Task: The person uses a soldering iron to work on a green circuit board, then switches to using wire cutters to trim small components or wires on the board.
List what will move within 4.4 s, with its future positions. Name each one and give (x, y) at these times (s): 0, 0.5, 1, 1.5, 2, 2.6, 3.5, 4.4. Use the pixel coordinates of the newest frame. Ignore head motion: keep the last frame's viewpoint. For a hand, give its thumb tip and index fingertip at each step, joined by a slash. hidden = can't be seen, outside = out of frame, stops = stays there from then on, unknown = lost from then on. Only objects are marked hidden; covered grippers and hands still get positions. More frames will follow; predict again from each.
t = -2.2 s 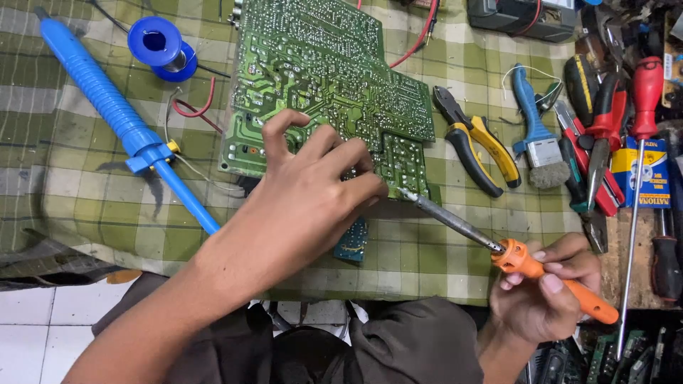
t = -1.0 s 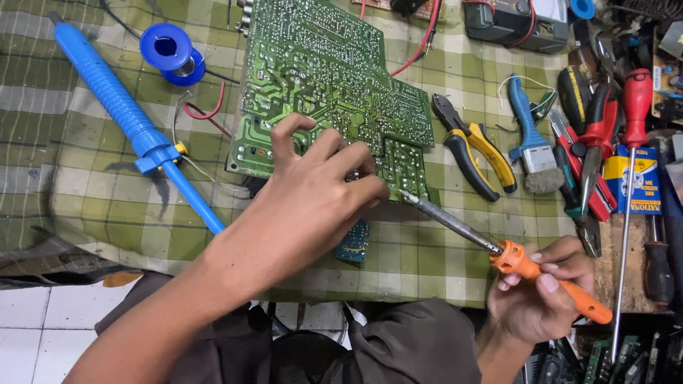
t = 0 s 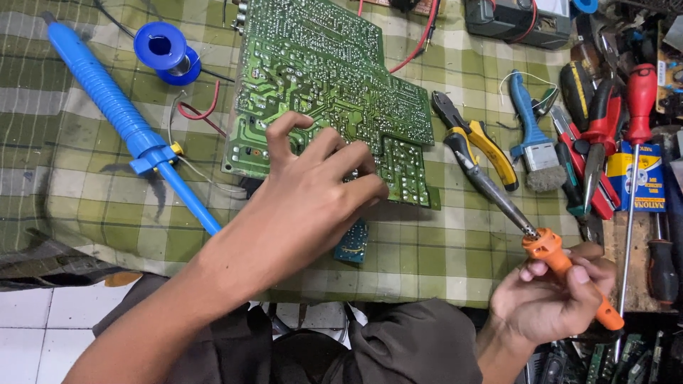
orange soldering iron: (539, 242) (538, 242) (539, 242) (540, 243) (540, 246) (539, 245) (518, 256) (497, 260)
left hand: (362, 205)/(373, 201) (362, 199)/(374, 201) (374, 187)/(362, 188) (377, 177)/(368, 171) (383, 212)/(370, 182) (376, 188)/(362, 182) (369, 190)/(362, 186) (370, 197)/(366, 185)
right hand: (578, 269)/(572, 280) (577, 268)/(574, 280) (576, 268)/(573, 282) (578, 271)/(578, 275) (579, 276)/(577, 277) (579, 274)/(576, 285) (559, 276)/(561, 277) (538, 279)/(537, 279)

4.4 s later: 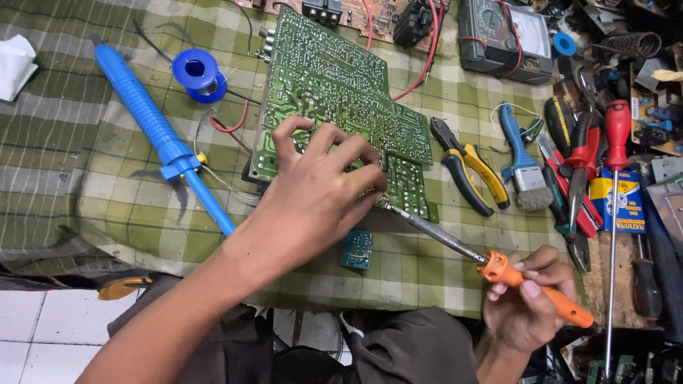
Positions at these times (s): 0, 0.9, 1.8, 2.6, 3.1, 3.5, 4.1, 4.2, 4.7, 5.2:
orange soldering iron: (491, 266) (490, 269) (503, 265) (511, 284) (444, 301) (437, 295) stops
large green circuit board: (341, 114) (343, 113) (343, 112) (336, 114) (307, 115) (318, 114) stops
left hand: (380, 202)/(376, 191) (381, 202)/(378, 191) (367, 197)/(377, 187) (352, 181)/(350, 189) (358, 185)/(354, 177) (358, 204)/(352, 188) (353, 192)/(344, 193) (353, 194)/(346, 189) (349, 182)/(343, 189) (351, 184)/(346, 188)
right hand: (527, 282)/(528, 283) (523, 286)/(526, 291) (539, 283)/(543, 285) (550, 309)/(550, 309) (470, 338)/(478, 337) (462, 326)/(468, 328) (458, 327)/(465, 329) stops

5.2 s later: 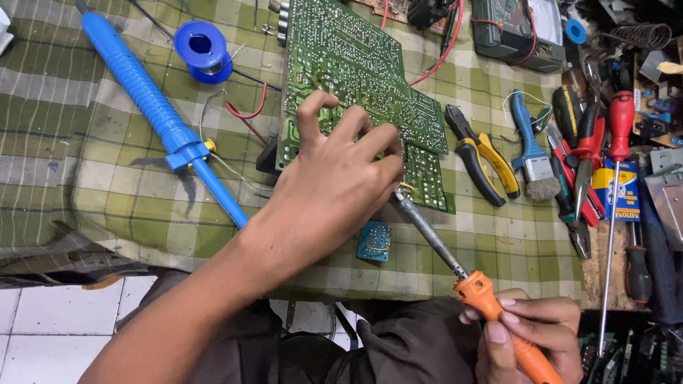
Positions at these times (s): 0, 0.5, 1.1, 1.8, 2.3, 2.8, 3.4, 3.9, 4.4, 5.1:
orange soldering iron: (472, 286) (474, 287) (471, 287) (486, 302) (555, 273) (566, 234) (575, 239) (580, 239) outside outside
large green circuit board: (357, 102) (359, 101) (357, 104) (357, 103) (357, 102) (371, 97) (380, 98) (385, 102) (395, 103) (383, 97)
left hand: (389, 178)/(383, 181) (395, 186)/(384, 185) (389, 190)/(384, 186) (391, 190)/(383, 187) (386, 193)/(380, 188) (405, 188)/(396, 177) (405, 183)/(397, 172) (423, 206)/(413, 188) (425, 198)/(402, 188) (417, 195)/(395, 183)
right hand: (497, 320)/(502, 322) (501, 320)/(505, 325) (497, 319)/(504, 324) (515, 336)/(519, 340) (596, 306)/(589, 305) (596, 265)/(594, 270) (601, 269)/(596, 270) (605, 266)/(599, 270) outside outside

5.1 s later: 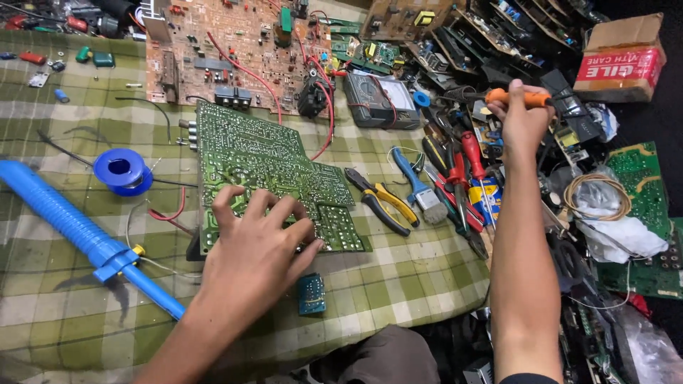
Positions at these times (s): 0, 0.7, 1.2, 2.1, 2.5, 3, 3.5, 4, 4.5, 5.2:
orange soldering iron: (495, 97) (479, 104) stops
large green circuit board: (275, 181) (273, 188) (274, 187) (282, 196) stops
left hand: (320, 245)/(303, 241) (329, 247)/(306, 241) (328, 249)/(313, 235) (278, 180)/(255, 170) (286, 192)/(252, 167) (275, 193)/(249, 172) (282, 192)/(249, 165) (162, 183)/(177, 162) (130, 185)/(147, 162) (137, 116)/(147, 111)
right hand: (517, 81)/(517, 90) (365, 140)/(363, 136) (336, 174)/(331, 168) (335, 179)/(336, 177) (346, 179)/(339, 174) (374, 175)/(362, 161) (351, 189)/(349, 182) (357, 184)/(348, 173) (353, 188)/(346, 178) (351, 189)/(346, 180)

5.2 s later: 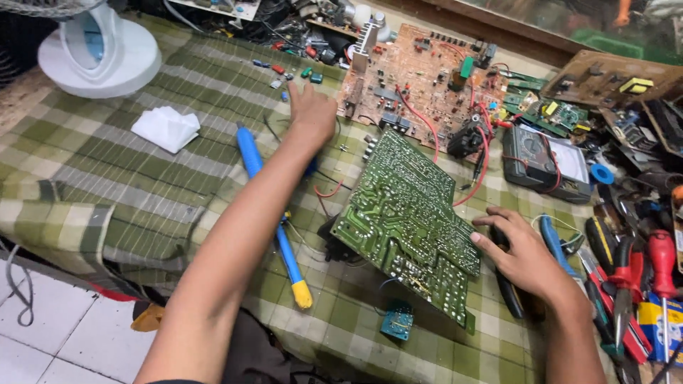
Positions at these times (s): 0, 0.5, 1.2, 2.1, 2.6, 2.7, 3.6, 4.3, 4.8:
yellow and black wire cutters: (512, 271) (512, 271) (512, 271) (512, 271) (512, 271) (512, 271) (511, 243) (478, 259) (476, 259)
short black wire: (338, 126) (374, 112) (467, 242) (479, 235) (462, 246) (457, 236) (439, 230) (441, 240) (441, 241)
left hand: (321, 120)/(328, 118) (330, 119)/(357, 97) (442, 252)/(445, 251) (451, 274)/(454, 270) (445, 255)/(448, 240) (445, 239)/(443, 228) (436, 235)/(434, 236) (439, 242)/(438, 245) (439, 243)/(440, 246)
right hand: (475, 236)/(472, 226) (499, 231)/(496, 216) (484, 250)/(497, 241) (514, 225)/(512, 227) (526, 220)/(531, 220) (507, 241)/(527, 238) (499, 263)/(519, 262) (466, 278)/(492, 265) (465, 279)/(489, 267)

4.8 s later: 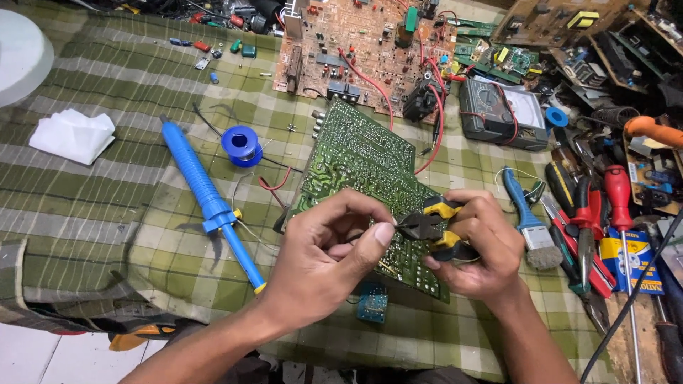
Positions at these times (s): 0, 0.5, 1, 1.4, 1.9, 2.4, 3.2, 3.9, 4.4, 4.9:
yellow and black wire cutters: (440, 228) (437, 227) (438, 228) (428, 222) (443, 214) (508, 219) (450, 237) (443, 241) stops
short black wire: (393, 225) (392, 225) (393, 221) (385, 207) (380, 217) (416, 244) (403, 237) (402, 243) stops
left hand: (389, 230)/(392, 232) (388, 230)/(391, 231) (390, 225)/(391, 226) (384, 213)/(385, 212) (377, 219)/(383, 215) (411, 244)/(424, 254) (398, 235)/(393, 263) (397, 240)/(386, 271) stops
right hand: (427, 258)/(452, 238) (424, 257)/(448, 236) (430, 234)/(444, 185) (418, 226)/(423, 210) (440, 205)/(446, 201) (491, 206)/(506, 230) (429, 245)/(456, 250) (419, 252)/(449, 255) (425, 250)/(455, 257) (427, 252)/(452, 257)

